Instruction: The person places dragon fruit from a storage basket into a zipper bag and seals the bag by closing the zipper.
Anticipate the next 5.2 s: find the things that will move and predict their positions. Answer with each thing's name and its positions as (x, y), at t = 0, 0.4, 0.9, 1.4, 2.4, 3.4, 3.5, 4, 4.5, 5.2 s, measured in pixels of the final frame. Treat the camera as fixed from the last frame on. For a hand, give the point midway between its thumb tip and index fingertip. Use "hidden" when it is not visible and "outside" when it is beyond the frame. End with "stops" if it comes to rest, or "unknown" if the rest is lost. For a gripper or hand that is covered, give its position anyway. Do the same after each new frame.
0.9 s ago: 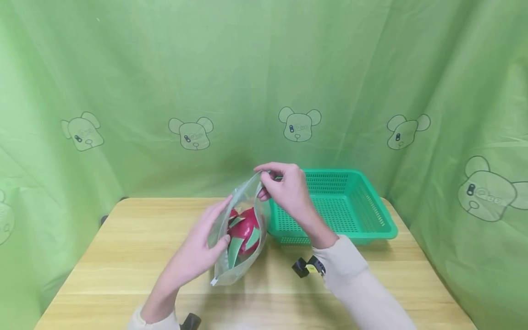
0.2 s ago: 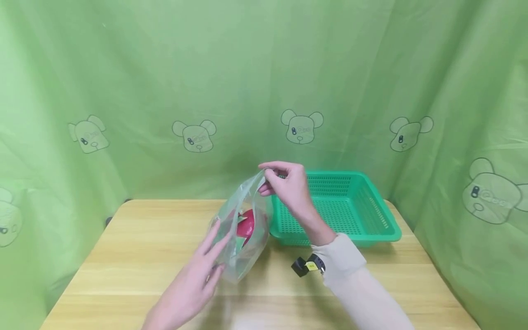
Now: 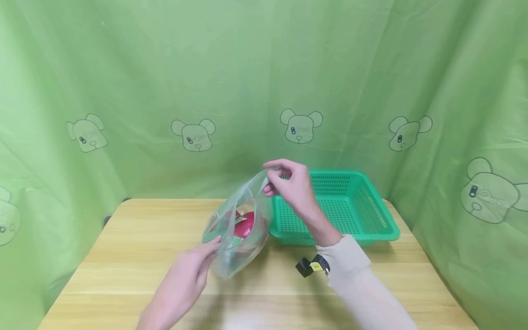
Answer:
clear zipper bag containing dragon fruit: (239, 227) (238, 225) (229, 224) (227, 225) (223, 229) (216, 252) (216, 253) (217, 253) (222, 239) (226, 223)
left hand: (234, 247) (223, 242) (206, 222) (199, 207) (200, 204) (205, 237) (204, 241) (204, 245) (211, 235) (212, 222)
right hand: (278, 171) (284, 175) (284, 195) (289, 201) (281, 203) (253, 245) (251, 253) (248, 261) (257, 244) (259, 233)

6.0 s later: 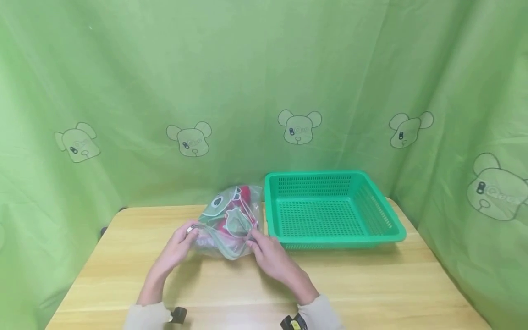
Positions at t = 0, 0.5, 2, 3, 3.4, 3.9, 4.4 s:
clear zipper bag containing dragon fruit: (229, 224) (229, 227) (228, 231) stops
left hand: (216, 227) (210, 244) (196, 260) (202, 267) (203, 265) stops
right hand: (260, 241) (262, 240) (279, 251) (276, 262) (259, 269) (227, 299) (219, 296)

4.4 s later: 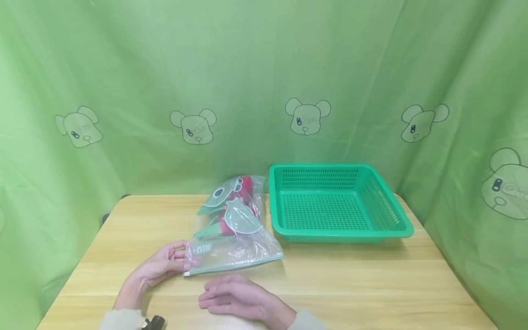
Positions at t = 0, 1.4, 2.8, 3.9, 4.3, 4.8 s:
right hand: (221, 287) (205, 269) (204, 267) (212, 266) stops

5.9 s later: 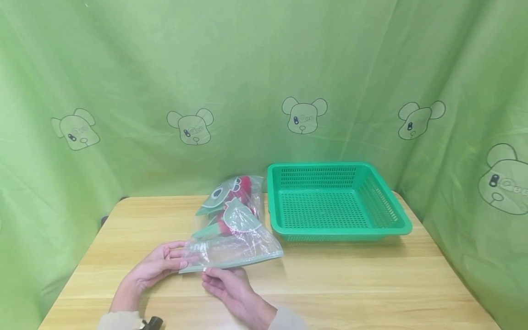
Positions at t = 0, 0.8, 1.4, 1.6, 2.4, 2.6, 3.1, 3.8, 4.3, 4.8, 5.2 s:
right hand: (221, 267) (228, 267) (234, 266) (238, 265) (245, 265) (245, 264) (249, 263) (253, 262) stops

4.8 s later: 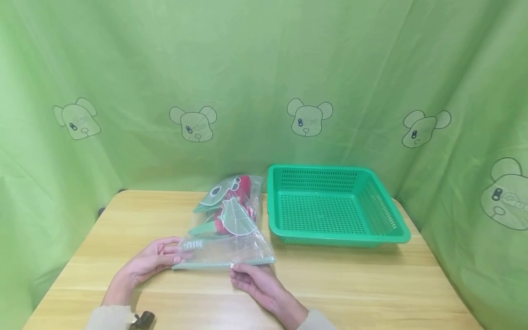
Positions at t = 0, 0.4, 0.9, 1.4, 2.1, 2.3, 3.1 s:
right hand: (249, 264) (250, 263) (255, 262) (261, 262) (267, 260) (269, 260) unknown

